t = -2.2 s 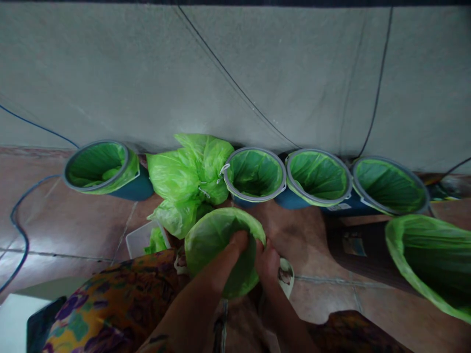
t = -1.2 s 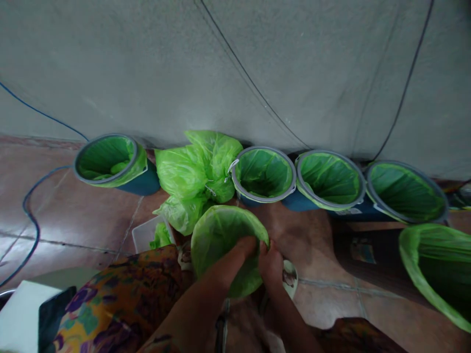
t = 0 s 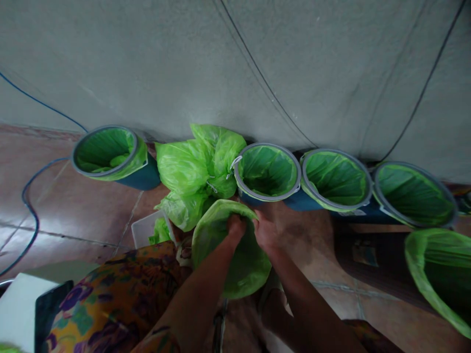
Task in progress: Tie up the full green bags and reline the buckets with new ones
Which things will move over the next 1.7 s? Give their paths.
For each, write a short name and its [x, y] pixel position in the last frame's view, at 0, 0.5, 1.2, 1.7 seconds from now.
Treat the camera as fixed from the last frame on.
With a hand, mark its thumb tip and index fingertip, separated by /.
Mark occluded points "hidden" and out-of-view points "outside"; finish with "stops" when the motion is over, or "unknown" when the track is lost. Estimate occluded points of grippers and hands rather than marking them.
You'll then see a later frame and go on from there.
right hand: [255, 220]/[255, 212] [254, 215]/[250, 209] [247, 214]/[242, 208] [243, 208]/[240, 205]

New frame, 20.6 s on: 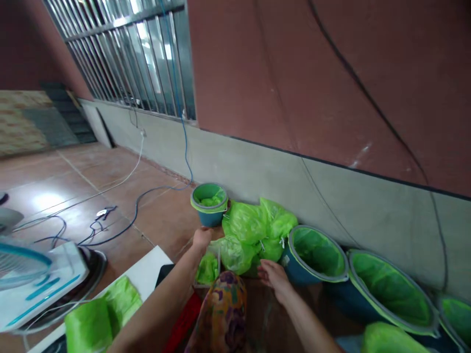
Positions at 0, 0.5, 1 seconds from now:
right hand: [261, 262]/[260, 261] [221, 208]/[221, 209] [217, 206]/[216, 209]

